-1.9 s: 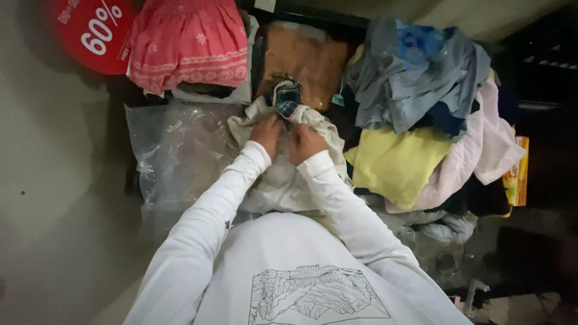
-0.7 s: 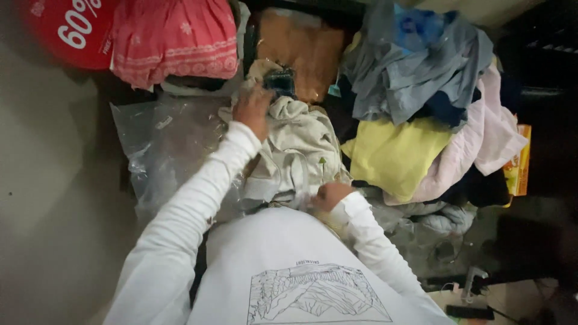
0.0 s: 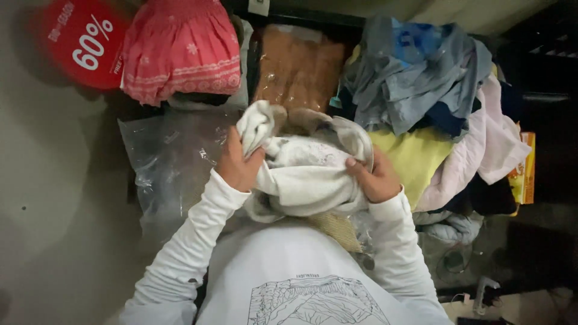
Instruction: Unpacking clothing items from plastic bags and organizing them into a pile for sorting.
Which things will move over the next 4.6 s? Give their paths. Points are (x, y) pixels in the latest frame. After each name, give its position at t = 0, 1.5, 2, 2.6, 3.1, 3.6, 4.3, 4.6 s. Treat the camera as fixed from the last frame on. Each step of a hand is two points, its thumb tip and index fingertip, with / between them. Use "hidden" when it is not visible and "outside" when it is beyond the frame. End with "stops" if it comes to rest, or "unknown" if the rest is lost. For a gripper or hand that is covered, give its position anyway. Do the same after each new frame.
cream garment: (307, 172) (289, 175) (296, 206) stops
orange T-shirt: (300, 70) (298, 56) (281, 141) (285, 164) (288, 166) (285, 157) (285, 157) (289, 139)
clear plastic bag: (300, 67) (297, 53) (281, 144) (285, 165) (290, 162) (274, 124) (207, 166) (190, 164)
left hand: (262, 150)/(243, 133) (286, 166)/(282, 141) (274, 153)/(271, 152) (266, 170)/(250, 145) (261, 133)/(259, 133) (242, 122)/(235, 108) (240, 179)/(206, 150) (222, 168)/(191, 141)
right hand: (350, 159)/(354, 146) (333, 73)/(326, 75) (305, 162)/(301, 151) (324, 132)/(327, 129) (350, 133)/(350, 123) (351, 114)/(368, 83) (263, 174)/(265, 153) (287, 169)/(290, 150)

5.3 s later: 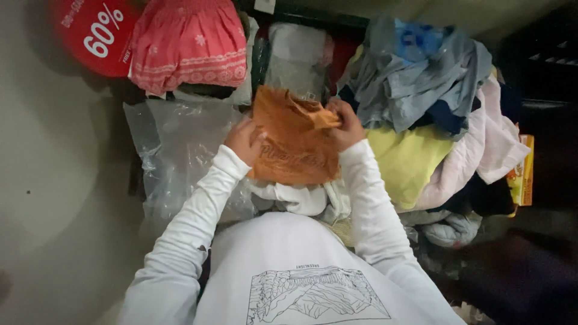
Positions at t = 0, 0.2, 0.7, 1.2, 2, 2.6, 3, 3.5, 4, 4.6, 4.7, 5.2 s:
orange T-shirt: (294, 140) (304, 141) (335, 177) (358, 181) (256, 213) (254, 163) (241, 154) (242, 159) (234, 169) (234, 169) (233, 171) (247, 216)
clear plastic bag with barcode label: (298, 60) (298, 60) (298, 60) (298, 60) (298, 60) (298, 60) (298, 60) (298, 60) (298, 60) (277, 57) (271, 55) (254, 64)
small lavender garment: (299, 43) (299, 43) (299, 43) (299, 43) (299, 43) (299, 43) (299, 43) (299, 43) (299, 43) (293, 41) (288, 41) (266, 37)
left hand: (267, 133)/(260, 123) (277, 130)/(258, 96) (284, 167)/(301, 133) (260, 175)/(267, 173) (227, 147)/(225, 132) (236, 189)/(233, 199) (246, 191)/(230, 169) (260, 188)/(259, 176) (257, 179)/(244, 166) (264, 172)/(242, 149) (264, 173)/(243, 149) (259, 162)/(246, 146)
right hand: (328, 128)/(332, 115) (346, 147)/(357, 138) (404, 160)/(425, 147) (488, 131)/(474, 131) (345, 124)/(348, 89) (322, 166)/(333, 157) (331, 159)/(335, 141) (295, 181)/(292, 162) (294, 171)/(291, 150) (272, 86)/(276, 78) (273, 94)/(284, 92) (292, 61)/(294, 58)

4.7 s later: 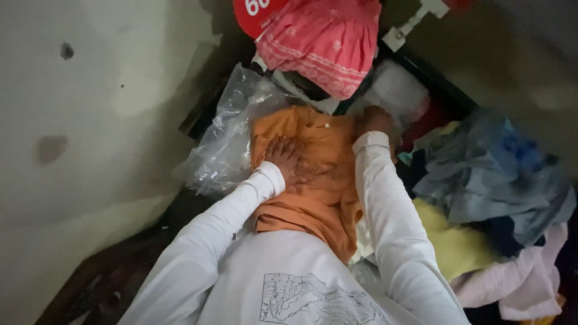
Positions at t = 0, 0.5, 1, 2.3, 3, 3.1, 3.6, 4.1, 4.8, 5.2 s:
orange T-shirt: (312, 176) (306, 229) stops
clear plastic bag with barcode label: (393, 92) (398, 101) (323, 152) (311, 175) (310, 157) (310, 158) (311, 160) (316, 156) (307, 155) (309, 157)
small light gray garment: (399, 126) (403, 125) (311, 166) (334, 166) (333, 149) (334, 150) (335, 157) (335, 147) (352, 171) (336, 177)
small lavender garment: (400, 83) (396, 74) (339, 130) (290, 160) (288, 146) (287, 145) (289, 137) (292, 133) (286, 144) (289, 150)
left hand: (308, 182)/(301, 149) (311, 170)/(305, 149) (301, 169)/(293, 152) (279, 155)/(271, 146) (329, 168)/(326, 171) (332, 172)/(329, 177) (315, 163)/(312, 149) (315, 169)/(313, 134) (308, 134)/(305, 141) (319, 183)/(324, 167)
right hand: (357, 119)/(367, 122) (408, 107)/(411, 106) (335, 163)/(346, 158) (362, 148)/(363, 141) (316, 198)/(325, 188) (321, 196)/(326, 189) (314, 186)/(317, 183) (319, 158)/(333, 145) (334, 190)/(350, 182) (331, 194)/(363, 170)

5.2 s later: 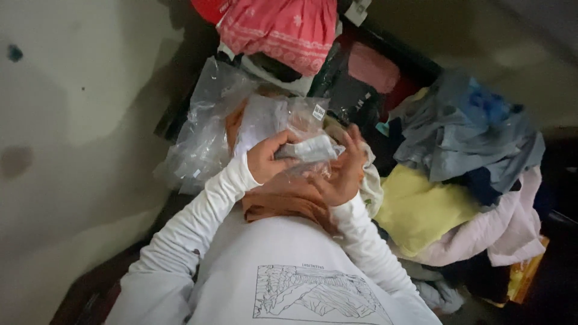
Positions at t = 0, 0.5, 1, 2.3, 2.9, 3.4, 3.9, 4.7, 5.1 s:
clear plastic bag with barcode label: (284, 129) (284, 129) (287, 138) (263, 102) (252, 108) (252, 108) (252, 108) (237, 140) (223, 132)
small light gray garment: (312, 150) (348, 195) (307, 179) (307, 179) (307, 179) (307, 179) (307, 179) hidden hidden
small lavender garment: (260, 122) (260, 122) (267, 128) (288, 172) (296, 173) (347, 209) (361, 161) stops
left hand: (298, 162)/(301, 146) (337, 193)/(338, 173) (265, 148)/(263, 137) (217, 62)/(224, 50) (288, 155)/(290, 144) (311, 224)/(318, 201) (265, 146)/(242, 136) (210, 146)/(219, 127) (239, 151)/(224, 115)
right hand: (311, 170)/(338, 142) (366, 209)/(381, 199) (314, 173)/(312, 159) (324, 189)/(315, 183) (309, 168)/(310, 155) (403, 167)/(378, 154) (340, 156)/(343, 141) (257, 198)/(253, 179) (282, 176)/(283, 161)

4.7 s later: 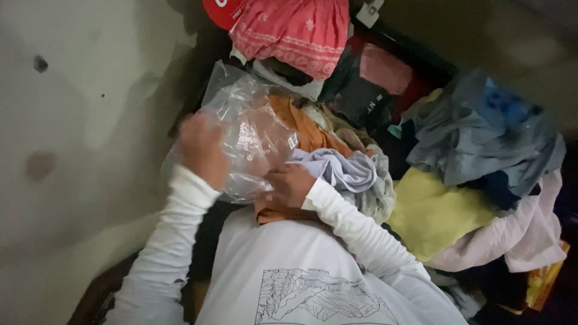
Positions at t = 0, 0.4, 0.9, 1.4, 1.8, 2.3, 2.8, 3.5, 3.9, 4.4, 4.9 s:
orange T-shirt: (289, 144) (289, 144) (289, 144) (289, 144) (296, 157) (301, 153) (298, 156) (303, 169) (301, 166) (310, 175) (298, 172)
clear plastic bag with barcode label: (246, 140) (233, 131) (231, 131) (233, 128) (235, 127) (234, 123) (228, 135) (215, 131) (198, 135) (254, 136) (233, 127)
left hand: (220, 145)/(228, 127) (249, 150)/(235, 114) (255, 156)/(243, 129) (273, 156)/(258, 120) (262, 141)/(247, 113) (267, 137)/(256, 112) (270, 130)/(272, 113) (239, 129)/(240, 130) (242, 133)/(236, 117) (293, 152)/(296, 137) (263, 149)/(257, 113)
right hand: (265, 197)/(262, 178) (291, 174)/(292, 160) (290, 110)/(295, 111) (290, 152)/(300, 120) (316, 139)/(318, 137) (314, 144)/(320, 131) (300, 130)/(301, 117) (328, 135)/(334, 131) (330, 131)/(334, 127) (332, 131)/(334, 128) (322, 123)/(324, 128)

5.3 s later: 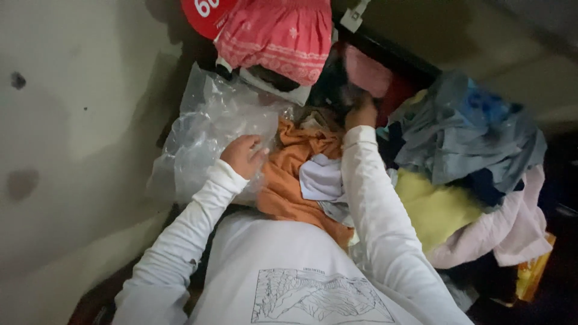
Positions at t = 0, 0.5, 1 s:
plastic bag of pink and black garments: (361, 83) (318, 145) (309, 160)
left hand: (265, 152)/(261, 140) (303, 157)/(290, 140) (279, 173)/(282, 136)
right hand: (357, 106)/(357, 103) (366, 153)/(374, 135) (326, 163)/(341, 150)

